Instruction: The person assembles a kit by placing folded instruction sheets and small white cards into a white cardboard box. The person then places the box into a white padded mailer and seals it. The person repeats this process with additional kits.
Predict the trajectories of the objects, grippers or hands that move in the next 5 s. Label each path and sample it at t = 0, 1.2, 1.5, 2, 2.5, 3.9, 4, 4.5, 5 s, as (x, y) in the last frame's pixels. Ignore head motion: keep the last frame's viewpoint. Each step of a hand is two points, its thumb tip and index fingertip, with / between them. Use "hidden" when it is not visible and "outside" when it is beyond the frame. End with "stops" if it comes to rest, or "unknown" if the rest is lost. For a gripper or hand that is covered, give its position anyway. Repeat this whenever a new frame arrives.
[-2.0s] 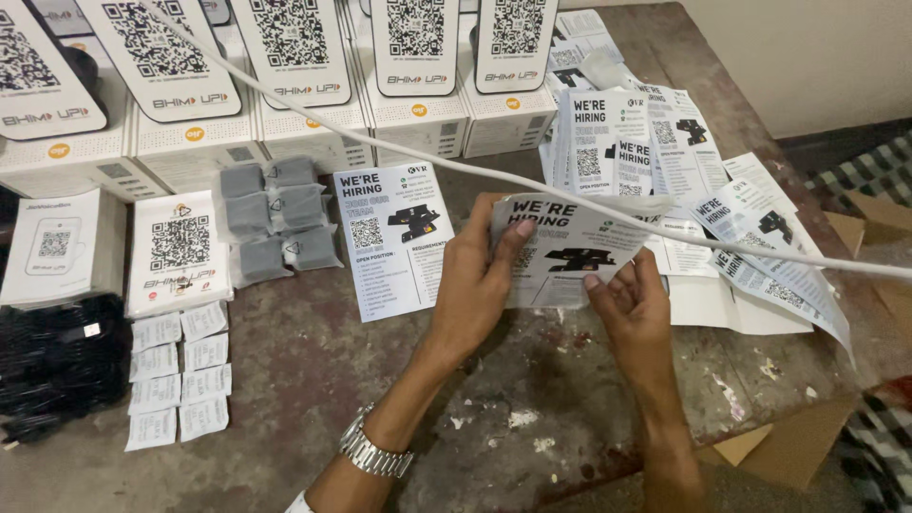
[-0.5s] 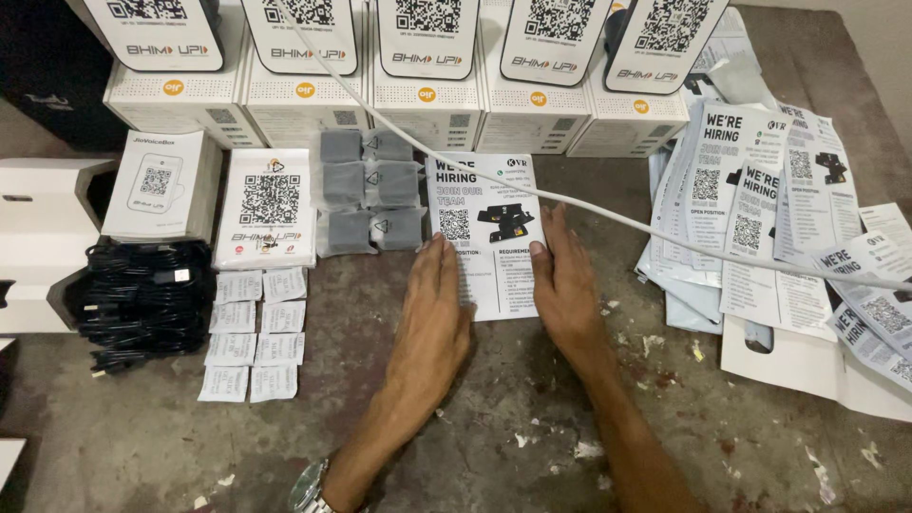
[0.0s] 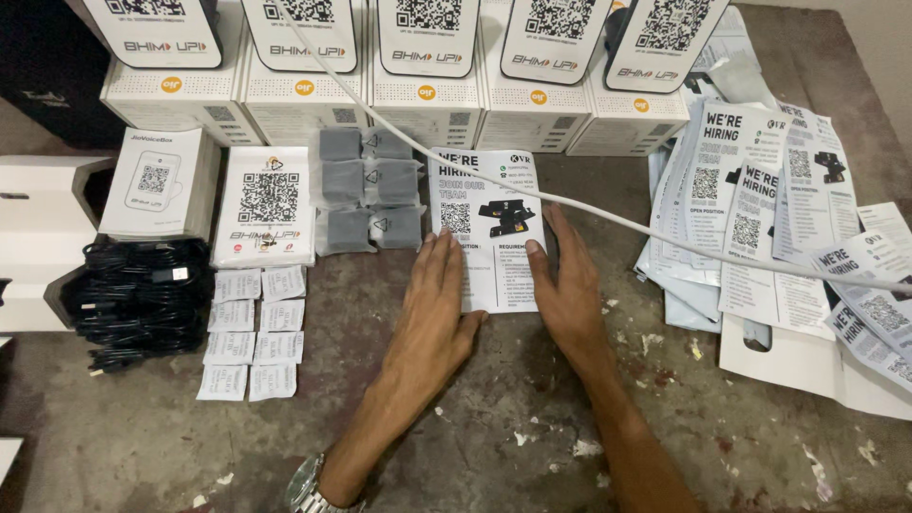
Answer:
bunch of hiring flyers: (730, 178) (732, 195) (732, 193) (724, 181) (669, 231) (629, 233) (621, 249) (590, 258) (548, 277)
left hand: (478, 313)/(452, 243) (687, 187)/(665, 161) (694, 187)/(675, 168) (711, 180)/(693, 151) (646, 240)/(628, 228) (547, 237)/(530, 207) (532, 251)/(513, 216) (523, 260)/(510, 236) (485, 243)/(484, 208)
right hand: (531, 243)/(555, 206) (741, 237)/(743, 215) (748, 237)/(744, 217) (761, 237)/(753, 217) (720, 255)/(710, 218) (712, 287)/(733, 258) (707, 292)/(737, 257) (658, 294)/(668, 267) (613, 308)/(619, 263)

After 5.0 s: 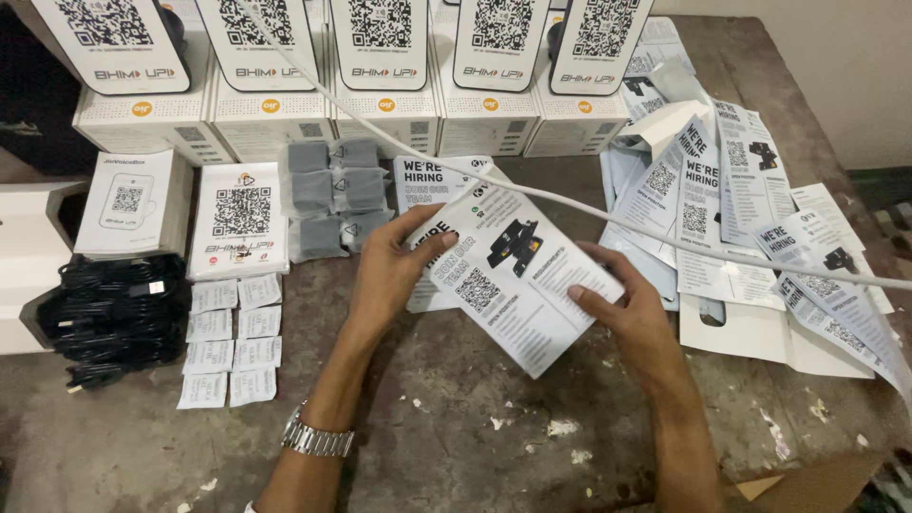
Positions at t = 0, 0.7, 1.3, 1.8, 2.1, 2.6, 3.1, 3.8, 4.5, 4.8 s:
bunch of hiring flyers: (516, 271) (475, 220) (463, 234) (457, 232) stops
bunch of hiring flyers: (684, 192) (684, 192) (684, 192) (684, 192) (684, 192) (684, 192) (684, 192) (695, 195) (674, 255) (643, 268)
left hand: (452, 241)/(449, 209) (418, 243)/(396, 208) (439, 250)/(401, 215) (432, 253)/(399, 213) (436, 257)/(400, 215) (440, 267)/(412, 214) (515, 281)/(519, 237) (645, 204)/(625, 176) (618, 245)/(612, 261) (589, 267)/(592, 261)
right hand: (574, 294)/(578, 253) (522, 257)/(526, 234) (502, 262)/(521, 229) (464, 309)/(499, 225) (463, 317)/(499, 223) (465, 316)/(500, 229) (630, 260)/(665, 223) (696, 260)/(699, 244) (625, 289)/(631, 259) (669, 305)/(673, 278)

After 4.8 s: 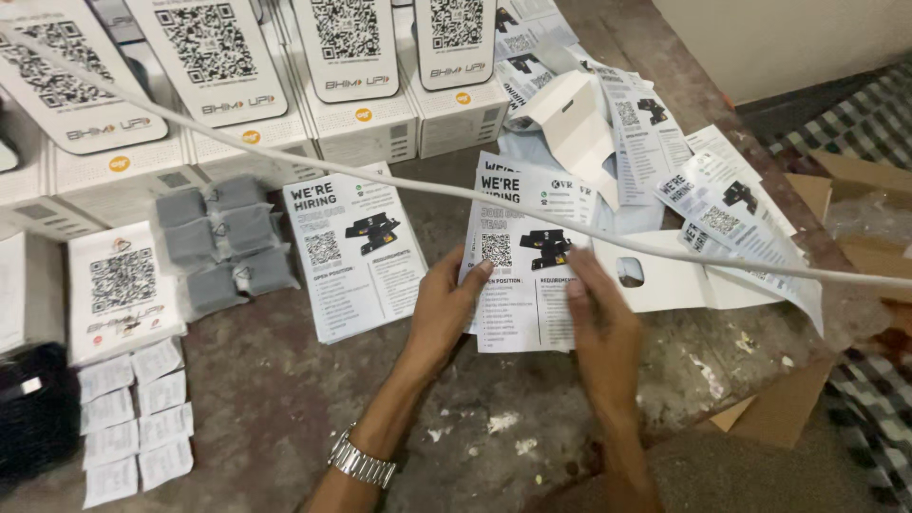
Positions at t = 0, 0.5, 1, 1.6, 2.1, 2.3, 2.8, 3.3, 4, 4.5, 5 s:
bunch of hiring flyers: (533, 256) (517, 290) (501, 300) (487, 307) (484, 304) (488, 302) (569, 267) (583, 279) (512, 285) (530, 284) (556, 234)
curled hiring flyers: (734, 221) (734, 221) (734, 221) (734, 221) (734, 221) (734, 221) (721, 237) (744, 201) (551, 278) (538, 287) hidden
left hand: (489, 263)/(496, 255) (485, 292)/(478, 268) (468, 294)/(469, 285) (457, 298)/(466, 290) (456, 299)/(467, 292) (462, 292)/(474, 292) (542, 255)/(548, 251) (564, 262)/(568, 263) (504, 284)/(502, 276) (519, 274)/(515, 274) (518, 244)/(514, 234)
right hand: (570, 286)/(573, 257) (540, 302)/(545, 286) (544, 302)/(539, 285) (530, 307)/(531, 282) (529, 310)/(537, 280) (533, 307)/(542, 275) (703, 296)/(734, 244) (765, 248)/(771, 220) (537, 300)/(546, 271) (558, 301)/(580, 260) (570, 260)/(583, 238)

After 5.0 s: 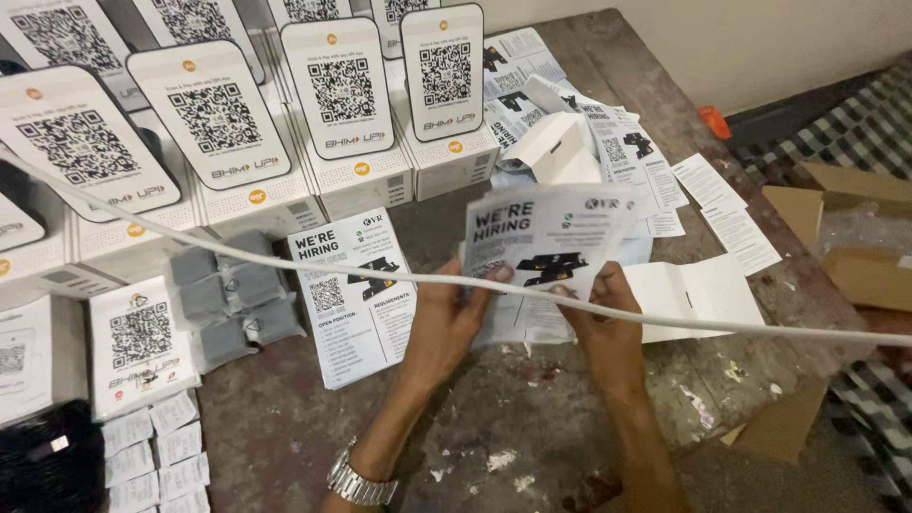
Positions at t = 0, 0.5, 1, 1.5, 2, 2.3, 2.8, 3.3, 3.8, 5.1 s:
bunch of hiring flyers: (542, 264) (543, 283) (544, 291) (556, 280) (409, 287) (369, 291) (358, 294) (348, 295) stops
hiring flyer: (630, 160) (630, 160) (630, 160) (630, 160) (630, 160) (630, 160) (630, 160) (630, 160) (622, 156) (534, 235)
left hand: (503, 280)/(499, 269) (511, 289)/(499, 261) (510, 293)/(512, 275) (508, 301)/(513, 275) (374, 314)/(336, 279) (337, 349)/(285, 309) (358, 376)/(312, 325) (453, 343)/(441, 295) (553, 259)/(552, 213) (536, 278)/(521, 244)
right hand: (555, 291)/(567, 266) (552, 307)/(569, 276) (548, 313)/(563, 283) (542, 305)/(564, 272) (441, 312)/(448, 261) (403, 305)/(415, 260) (392, 306)/(398, 265) (526, 261)/(539, 223) (593, 193)/(633, 154) (552, 307)/(551, 272)

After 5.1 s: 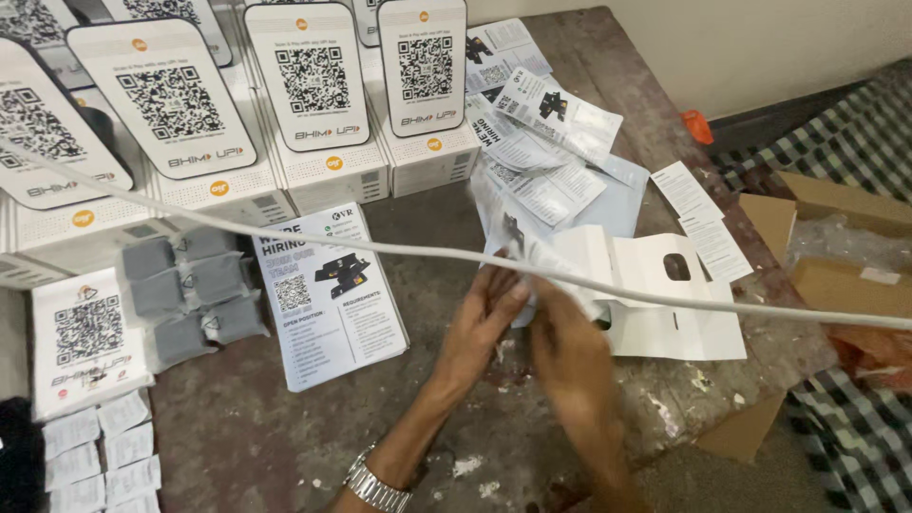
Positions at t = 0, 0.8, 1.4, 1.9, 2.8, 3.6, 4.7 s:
hiring flyer: (520, 242) (478, 298) (455, 276) (468, 288) (454, 301) (505, 269) (452, 267)
hiring flyer: (553, 192) (553, 192) (553, 192) (524, 173) (471, 275) (505, 269) (451, 267)
left hand: (520, 288)/(507, 251) (436, 313)/(444, 299) (434, 286)/(439, 283) (444, 293)/(452, 293) (443, 296)/(462, 305) (450, 292)/(454, 283) (406, 308)/(407, 290)
right hand: (536, 316)/(536, 280) (494, 318)/(499, 304) (540, 254)/(544, 221) (525, 167)/(512, 144) (480, 361)/(466, 330) (527, 298)/(531, 276) (485, 303)/(500, 261)

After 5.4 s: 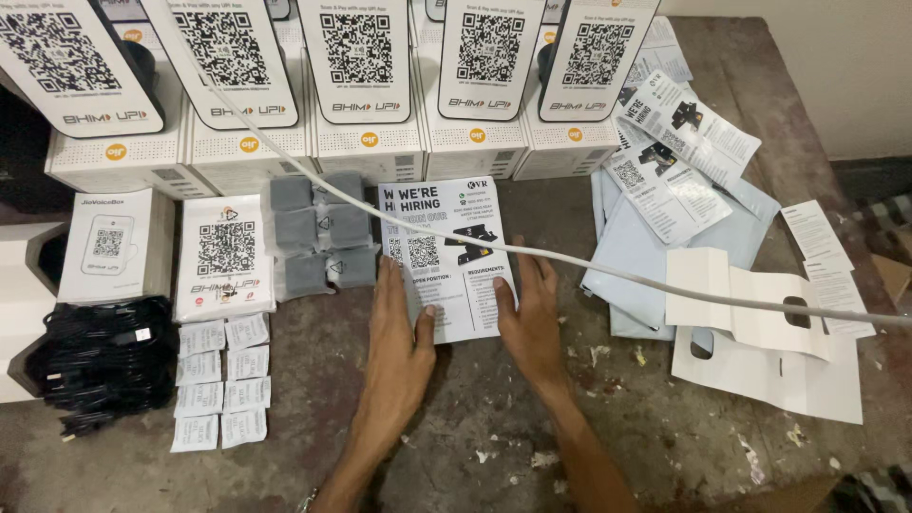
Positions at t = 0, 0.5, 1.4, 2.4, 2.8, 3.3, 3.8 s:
hiring flyer: (453, 261) (440, 263) (432, 262) stops
hiring flyer: (453, 261) (440, 262) (432, 262) stops
hiring flyer: (667, 185) (667, 185) (675, 183) (599, 227) (614, 266) (614, 252) (615, 260)
loose hiring flyers: (690, 128) (690, 128) (690, 128) (690, 128) (690, 128) (695, 102) (697, 98)
folded white cardboard insert: (748, 302) (748, 302) (748, 302) (755, 332) (748, 353) stops
left hand: (427, 307)/(388, 261) (417, 323)/(398, 260) (559, 315)/(565, 256) (620, 248)/(606, 236) (589, 250)/(592, 230) (578, 245)/(576, 232) (580, 247)/(577, 233)
right hand: (497, 278)/(518, 242) (490, 279)/(502, 241) (666, 239)/(676, 200) (629, 317)/(615, 278) (647, 190)/(676, 149) (605, 123)/(620, 58) (653, 109)/(640, 88)

